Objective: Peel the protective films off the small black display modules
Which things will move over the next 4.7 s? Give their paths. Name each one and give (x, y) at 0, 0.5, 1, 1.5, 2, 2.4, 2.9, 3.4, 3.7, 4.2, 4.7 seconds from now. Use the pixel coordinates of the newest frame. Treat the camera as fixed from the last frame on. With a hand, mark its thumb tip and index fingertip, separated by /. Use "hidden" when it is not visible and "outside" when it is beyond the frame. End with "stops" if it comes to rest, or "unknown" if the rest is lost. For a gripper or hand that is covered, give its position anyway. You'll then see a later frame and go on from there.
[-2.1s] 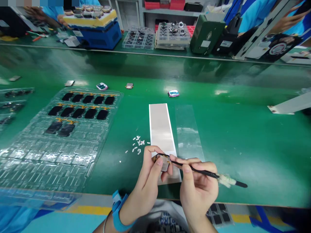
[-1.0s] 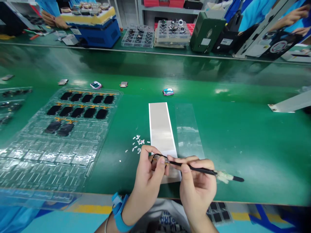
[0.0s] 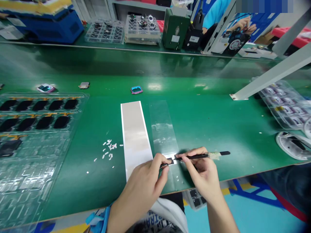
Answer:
black tweezers with taped handle: (202, 156) (209, 156) (214, 185) (207, 190) (203, 182) (203, 184) (201, 185) (225, 156) (216, 152) (207, 150) (201, 149)
small black display module: (163, 166) (162, 165) (152, 164) (150, 163) (149, 160) (150, 159) (149, 160) (129, 149) (129, 74) (87, 88) (87, 88)
small black display module: (9, 148) (9, 148) (9, 148) (9, 148) (9, 148) (9, 148) (9, 148) (9, 148) (9, 148) (9, 148) (6, 140)
left hand: (166, 167)/(169, 166) (167, 165)/(172, 164) (161, 162)/(166, 158) (156, 161)/(161, 138) (154, 161)/(160, 138) (153, 160)/(160, 137) (154, 162)/(159, 138) (144, 140)/(151, 128) (145, 79)/(144, 80) (30, 118)/(24, 113) (17, 138)/(33, 138)
right hand: (184, 157)/(185, 157) (191, 154)/(197, 154) (184, 172)/(197, 179) (172, 170)/(183, 179) (171, 167)/(181, 173) (170, 167)/(182, 172) (169, 169)/(177, 173) (192, 147)/(204, 149) (187, 144)/(199, 144) (183, 147)/(195, 147) (185, 144)/(189, 143)

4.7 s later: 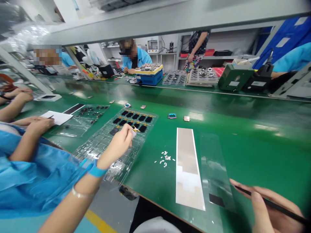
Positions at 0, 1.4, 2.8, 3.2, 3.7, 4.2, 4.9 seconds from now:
black tweezers with taped handle: (275, 206) (176, 154) (210, 171) (210, 168) (210, 171) (206, 204) (211, 174)
small black display module: (131, 131) (182, 188) (179, 174) (180, 175) (179, 173) (179, 174) (180, 178)
left hand: (133, 132)/(135, 134) (185, 190)/(184, 192) (181, 170)/(180, 172) (185, 173)/(181, 171) (179, 167)/(177, 169) (179, 169)/(179, 170) (183, 175)/(181, 175)
right hand: (248, 190)/(253, 191) (175, 156)/(176, 159) (185, 171)/(185, 176) (183, 171)/(186, 177) (185, 170)/(185, 170) (191, 178)/(189, 179) (185, 179)/(188, 183)

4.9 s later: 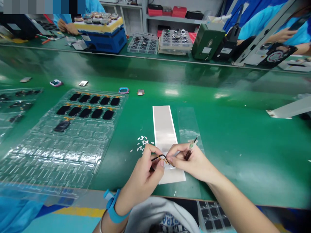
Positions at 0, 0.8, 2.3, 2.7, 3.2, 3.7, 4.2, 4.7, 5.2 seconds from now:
black tweezers with taped handle: (190, 150) (189, 147) (195, 149) (191, 151) (190, 150) (189, 148) (189, 147) (188, 154) (216, 159)
small black display module: (160, 162) (162, 164) (160, 161) (160, 162) (160, 162) (160, 162) (160, 162) (157, 156) (176, 185)
left hand: (163, 158)/(160, 159) (165, 161)/(164, 160) (161, 157)/(160, 158) (164, 162)/(161, 159) (162, 161)/(161, 159) (161, 160)/(161, 159) (165, 161)/(163, 158) (158, 152)/(157, 150) (175, 186)/(182, 183)
right hand: (165, 162)/(168, 164) (164, 167)/(172, 166) (170, 152)/(172, 155) (166, 165)/(169, 165) (164, 164)/(169, 165) (163, 164)/(170, 165) (163, 163)/(171, 165) (166, 162)/(168, 162) (206, 159)/(198, 162)

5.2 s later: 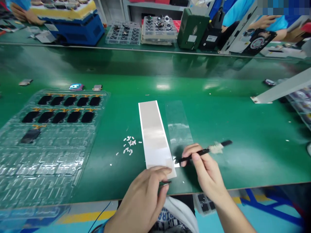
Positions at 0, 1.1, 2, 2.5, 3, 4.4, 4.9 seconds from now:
black tweezers with taped handle: (203, 152) (206, 170) (206, 171) (200, 164) (227, 161) (262, 193) (260, 193)
small black display module: (164, 184) (160, 164) (161, 164) (159, 165) (177, 171) (178, 172) (176, 168)
left hand: (164, 185)/(170, 181) (159, 161)/(160, 161) (158, 159)/(160, 159) (159, 160)/(158, 162) (179, 171)/(183, 172) (187, 171)/(195, 159) (181, 168)/(190, 149)
right hand: (193, 154)/(185, 157) (186, 165)/(192, 169) (183, 164)/(189, 167) (183, 161)/(187, 163) (205, 161)/(208, 160) (221, 180)/(236, 185) (219, 179)/(234, 183)

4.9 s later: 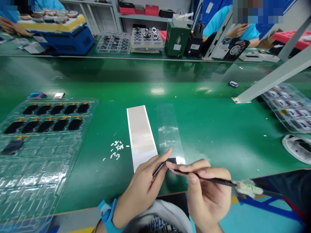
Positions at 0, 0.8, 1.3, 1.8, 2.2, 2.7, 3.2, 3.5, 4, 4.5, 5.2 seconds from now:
black tweezers with taped handle: (223, 182) (207, 183) (206, 183) (205, 184) (206, 182) (212, 177) (162, 85) (167, 79) (177, 96) (129, 185) (133, 141)
small black display module: (160, 168) (157, 163) (157, 162) (155, 163) (155, 165) (156, 163) (139, 95) (158, 88) (135, 87) stops
small black display module: (13, 147) (13, 147) (13, 147) (13, 147) (13, 147) (13, 147) (13, 147) (13, 147) (8, 144) (116, 160) (129, 173)
left hand: (165, 167)/(173, 149) (163, 168)/(166, 144) (162, 165)/(167, 143) (163, 167)/(168, 144) (164, 168)/(169, 143) (161, 168)/(167, 146) (77, 177)/(63, 137) outside (14, 138)/(24, 147) (118, 158)/(123, 159) (131, 170)/(134, 176)
right hand: (193, 173)/(201, 175) (179, 171)/(184, 174) (178, 171)/(184, 174) (177, 172)/(181, 177) (179, 172)/(185, 176) (189, 165)/(189, 167) (152, 97)/(157, 101) (163, 85)/(167, 86) (170, 103)/(168, 108) (126, 160)/(120, 158) (128, 145)/(126, 147)

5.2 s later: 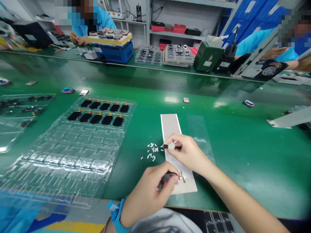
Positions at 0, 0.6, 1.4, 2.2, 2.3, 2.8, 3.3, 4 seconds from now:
black tweezers with taped handle: (173, 147) (188, 149) (193, 152) (191, 149) (186, 146) (202, 170) (207, 171) (221, 176)
small black display module: (170, 177) (161, 165) (166, 164) (165, 165) (165, 164) (176, 206) (176, 191) (175, 168)
left hand: (174, 175)/(177, 181) (163, 161)/(163, 164) (168, 162)/(167, 164) (171, 161)/(167, 163) (168, 161)/(165, 163) (168, 205)/(178, 206) (172, 203)/(180, 203) (172, 161)/(173, 160)
right hand: (167, 150)/(166, 151) (167, 158)/(171, 163) (173, 161)/(175, 167) (173, 158)/(174, 165) (179, 151)/(177, 161) (189, 172)/(187, 174) (191, 169)/(190, 171) (201, 168)/(208, 173)

